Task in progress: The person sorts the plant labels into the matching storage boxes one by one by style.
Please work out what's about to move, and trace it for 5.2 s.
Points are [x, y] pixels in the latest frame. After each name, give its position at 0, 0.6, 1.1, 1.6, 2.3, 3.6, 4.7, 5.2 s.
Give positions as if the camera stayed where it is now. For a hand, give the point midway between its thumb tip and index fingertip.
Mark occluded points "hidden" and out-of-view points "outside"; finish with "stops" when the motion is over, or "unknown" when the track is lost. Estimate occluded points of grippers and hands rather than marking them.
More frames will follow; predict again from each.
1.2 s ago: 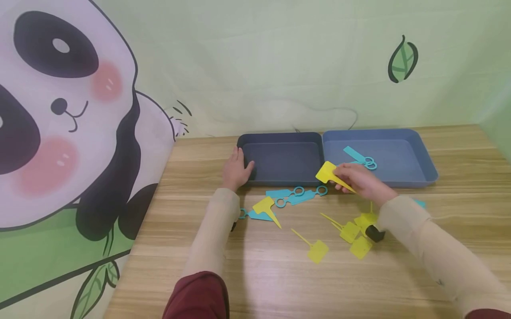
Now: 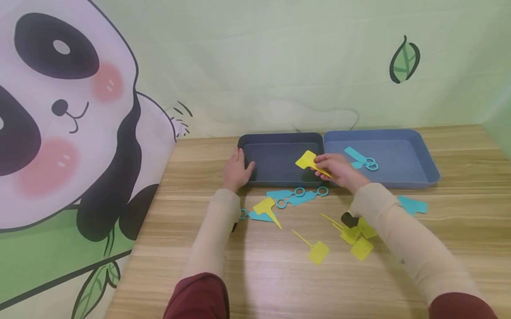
yellow T-shaped plant label: [309, 162] [300, 160] [294, 163] stops
right hand: [306, 163] [299, 161] [293, 164] [295, 161] [300, 154] [299, 155] [286, 194] [287, 205]

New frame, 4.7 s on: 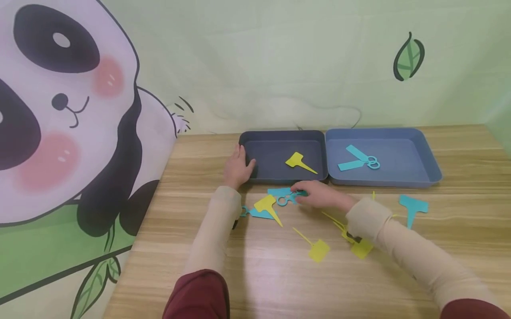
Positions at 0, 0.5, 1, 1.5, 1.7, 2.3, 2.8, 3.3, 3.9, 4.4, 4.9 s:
teal ring-top plant label: [284, 191] [285, 192] [288, 195] [289, 200] stops
teal ring-top plant label: [293, 198] [293, 199] [298, 204] [302, 210] stops
right hand: [287, 192] [288, 203] [291, 211] [296, 205] [299, 199] [298, 196] stops

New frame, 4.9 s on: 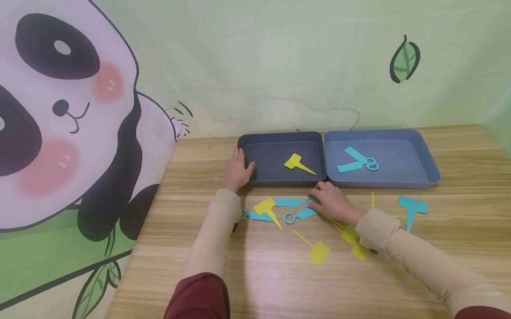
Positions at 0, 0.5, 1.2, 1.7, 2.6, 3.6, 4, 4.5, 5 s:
teal ring-top plant label: [293, 203] [293, 203] [298, 201] [305, 200] [314, 205] [316, 207] [317, 207] [320, 209] [323, 205]
right hand: [301, 197] [300, 198] [304, 201] [310, 207] [311, 208] [306, 206] [306, 206] [306, 203] [312, 198]

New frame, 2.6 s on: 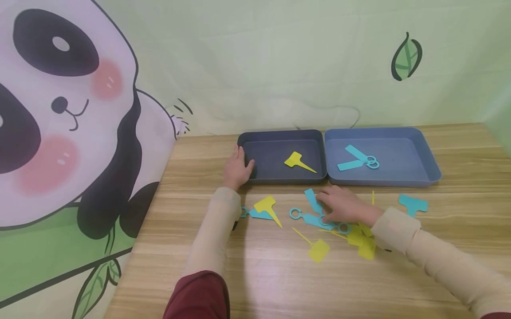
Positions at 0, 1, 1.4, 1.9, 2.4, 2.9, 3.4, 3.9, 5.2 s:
teal ring-top plant label: [315, 204] [316, 206] [317, 206] [320, 207] [324, 204] [325, 212] [331, 196] [340, 174] [352, 174]
right hand: [311, 206] [306, 205] [307, 204] [307, 202] [312, 197] [318, 191] [329, 179] [341, 166] [363, 157]

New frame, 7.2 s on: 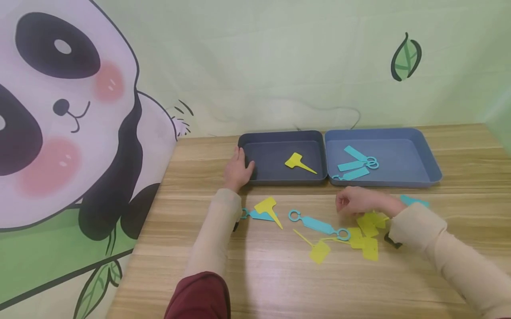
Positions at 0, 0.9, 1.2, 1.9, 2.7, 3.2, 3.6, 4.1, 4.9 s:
teal ring-top plant label: [327, 229] [327, 229] [327, 228] [325, 225] [329, 220] [329, 220] [330, 219] [333, 215] [343, 187]
teal ring-top plant label: [311, 222] [311, 222] [311, 222] [309, 223] [316, 218] [316, 218] [317, 216] [320, 214] [320, 221]
right hand: [332, 208] [334, 226] [332, 227] [329, 223] [333, 220] [336, 221] [338, 220] [340, 212] [349, 189]

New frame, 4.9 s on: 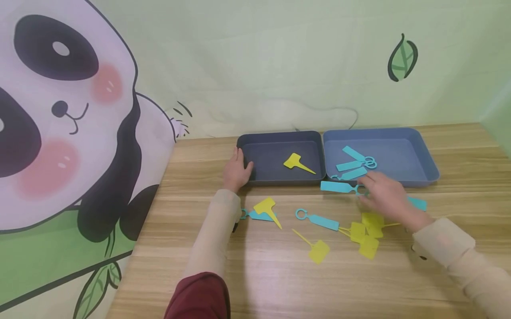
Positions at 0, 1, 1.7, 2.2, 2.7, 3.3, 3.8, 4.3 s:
teal ring-top plant label: [342, 187] [354, 159] stops
right hand: [348, 188] [359, 165] [358, 166] [357, 167] [357, 166] [340, 164] [324, 178] [306, 197]

